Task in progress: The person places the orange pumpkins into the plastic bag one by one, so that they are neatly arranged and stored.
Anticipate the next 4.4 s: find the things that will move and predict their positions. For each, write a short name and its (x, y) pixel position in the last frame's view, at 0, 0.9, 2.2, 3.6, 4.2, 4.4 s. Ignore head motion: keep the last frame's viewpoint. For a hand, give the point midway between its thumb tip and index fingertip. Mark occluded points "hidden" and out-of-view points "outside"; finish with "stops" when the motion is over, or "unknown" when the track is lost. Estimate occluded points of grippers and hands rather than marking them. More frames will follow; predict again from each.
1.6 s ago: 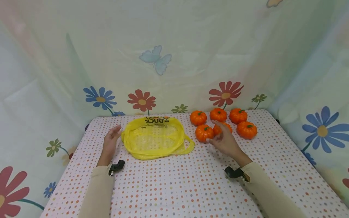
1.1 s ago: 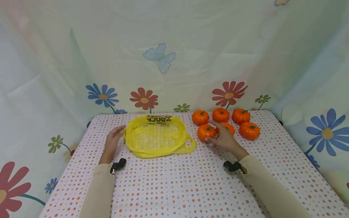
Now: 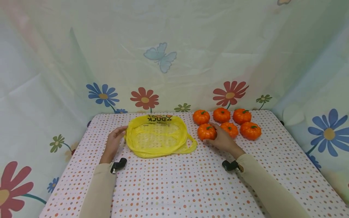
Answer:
small orange pumpkin: (207, 132) (195, 124) (149, 127) stops
right hand: (215, 132) (203, 123) (156, 125) (155, 123) (201, 123) (232, 123)

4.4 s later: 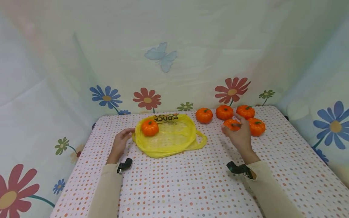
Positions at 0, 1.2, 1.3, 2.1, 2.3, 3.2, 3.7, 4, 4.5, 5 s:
small orange pumpkin: (232, 126) (232, 127) (232, 127) (228, 123) (223, 124) (177, 123) (167, 125) stops
right hand: (235, 120) (243, 127) (242, 127) (238, 123) (233, 123) (185, 122) (176, 124) (175, 123) (176, 122) (210, 117)

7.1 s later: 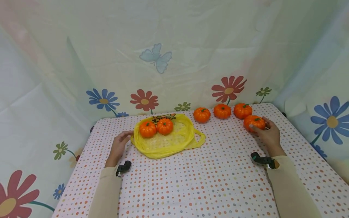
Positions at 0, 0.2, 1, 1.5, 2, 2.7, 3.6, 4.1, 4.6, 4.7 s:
small orange pumpkin: (254, 124) (255, 124) (237, 119) (214, 122) (188, 122) (181, 123) stops
right hand: (267, 121) (267, 121) (247, 117) (224, 120) (197, 120) (189, 121) (196, 117) (213, 114) stops

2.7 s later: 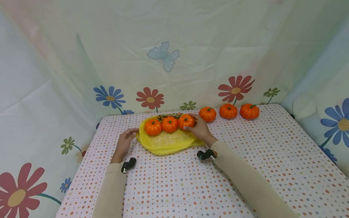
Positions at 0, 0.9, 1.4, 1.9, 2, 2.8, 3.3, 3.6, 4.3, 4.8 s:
small orange pumpkin: (208, 114) (208, 114) (208, 114) (207, 114) (207, 114) (208, 114) (207, 115) (195, 119) (162, 132) (157, 139)
right hand: (195, 121) (202, 116) (219, 113) (218, 114) (218, 114) (218, 113) (216, 114) (203, 117) (169, 132) (164, 139)

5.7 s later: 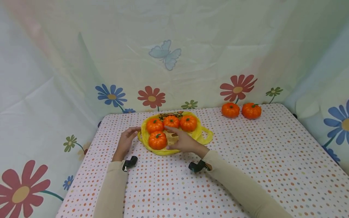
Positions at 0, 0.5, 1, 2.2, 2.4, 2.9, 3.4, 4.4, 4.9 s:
small orange pumpkin: (230, 110) (230, 110) (231, 110) (228, 109) (227, 110) (217, 114) (197, 126) (177, 138) (176, 138)
right hand: (174, 137) (233, 107) (240, 109) (239, 109) (237, 109) (226, 114) (204, 125) (184, 136) (190, 136)

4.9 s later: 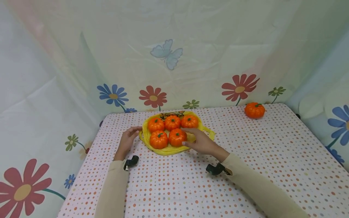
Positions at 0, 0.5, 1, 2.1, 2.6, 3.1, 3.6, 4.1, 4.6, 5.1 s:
small orange pumpkin: (255, 110) (255, 110) (255, 109) (244, 111) (227, 117) (201, 130) (198, 134) stops
right hand: (191, 135) (258, 107) (266, 109) (253, 110) (234, 116) (209, 130) (206, 134) (205, 134) (229, 130) (238, 136)

